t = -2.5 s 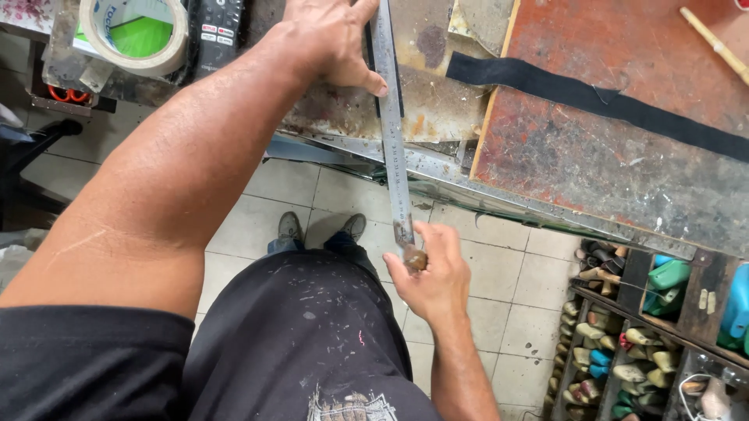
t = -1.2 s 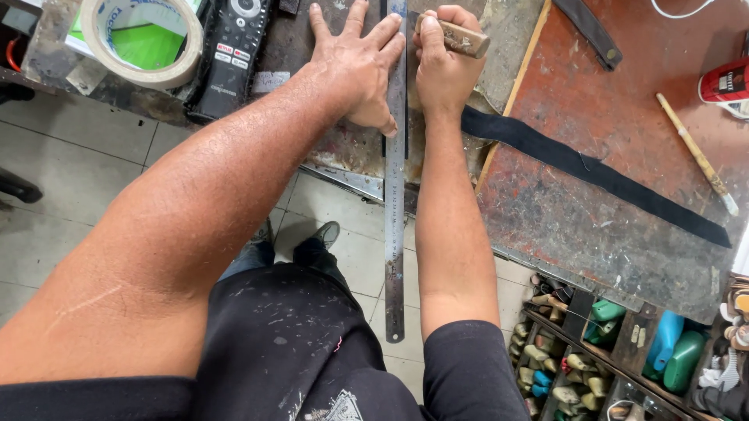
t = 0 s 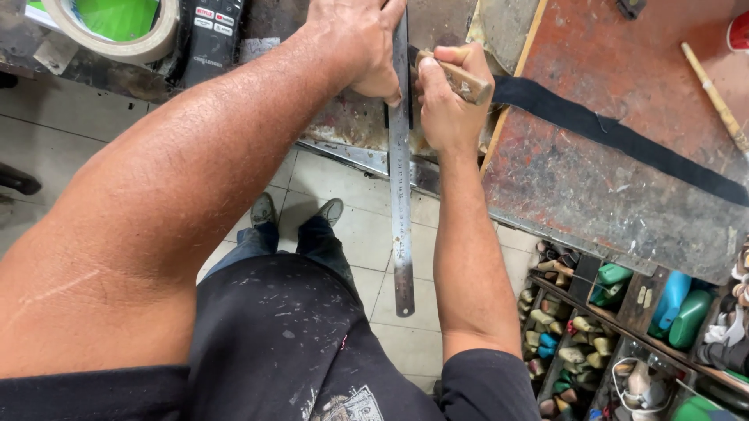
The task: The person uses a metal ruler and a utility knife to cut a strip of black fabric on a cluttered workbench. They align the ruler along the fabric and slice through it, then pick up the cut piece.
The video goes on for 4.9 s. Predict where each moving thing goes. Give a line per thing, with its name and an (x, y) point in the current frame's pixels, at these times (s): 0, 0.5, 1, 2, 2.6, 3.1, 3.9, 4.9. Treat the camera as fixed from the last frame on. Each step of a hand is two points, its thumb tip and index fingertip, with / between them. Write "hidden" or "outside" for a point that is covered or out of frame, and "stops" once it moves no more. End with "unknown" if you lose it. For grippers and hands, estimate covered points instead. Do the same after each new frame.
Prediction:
metal ruler: (400, 134) (400, 140) (400, 138) (397, 128) (400, 128) (401, 143) (528, 103) (540, 18)
wooden-handled knife: (452, 76) (454, 149) (462, 173) outside (466, 22) (457, 223) (566, 244) (443, 96)
straight black fabric strip: (404, 64) (404, 64) (404, 64) (404, 64) (404, 64) (404, 64) (404, 64) (396, 24)
left hand: (398, 107)/(397, 9) (396, 84)/(392, 52) (400, 103)/(392, 20) (402, 106)/outside (404, 102)/outside (402, 102)/(386, 35) unknown
right hand: (430, 59)/(436, 62) (432, 132)/(435, 134) (433, 159)/(436, 159) outside (432, 13)/(438, 15) (436, 218)/(431, 221) (552, 252)/(554, 232) (460, 90)/(443, 86)

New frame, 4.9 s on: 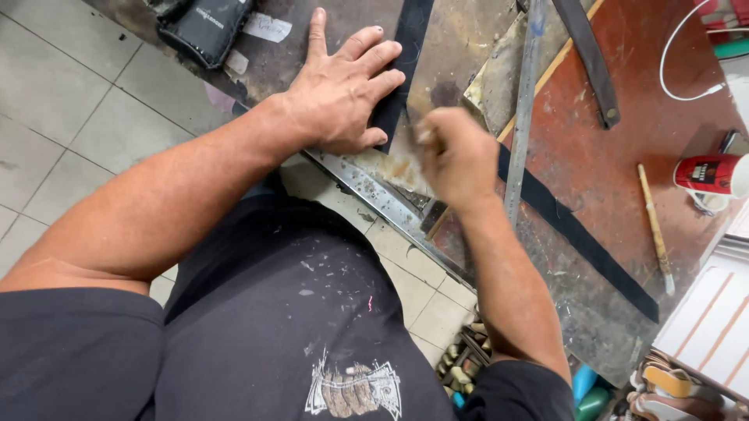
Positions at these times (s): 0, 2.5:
metal ruler: (525, 99) (511, 157)
wooden-handled knife: (424, 136) (494, 284)
straight black fabric strip: (405, 58) (415, 75)
left hand: (384, 141)/(398, 80) (411, 107)/(435, 23)
right hand: (441, 136)/(426, 127) (490, 302)/(502, 272)

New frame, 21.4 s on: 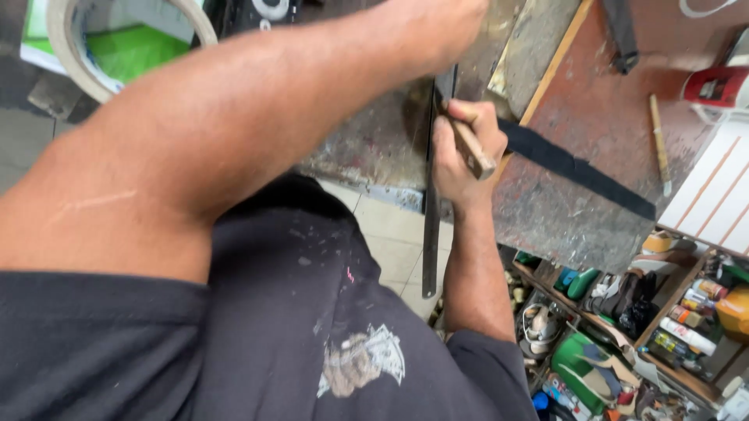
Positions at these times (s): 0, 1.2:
wooden-handled knife: (467, 141) (487, 207)
right hand: (447, 115)/(452, 105) (464, 188)/(472, 181)

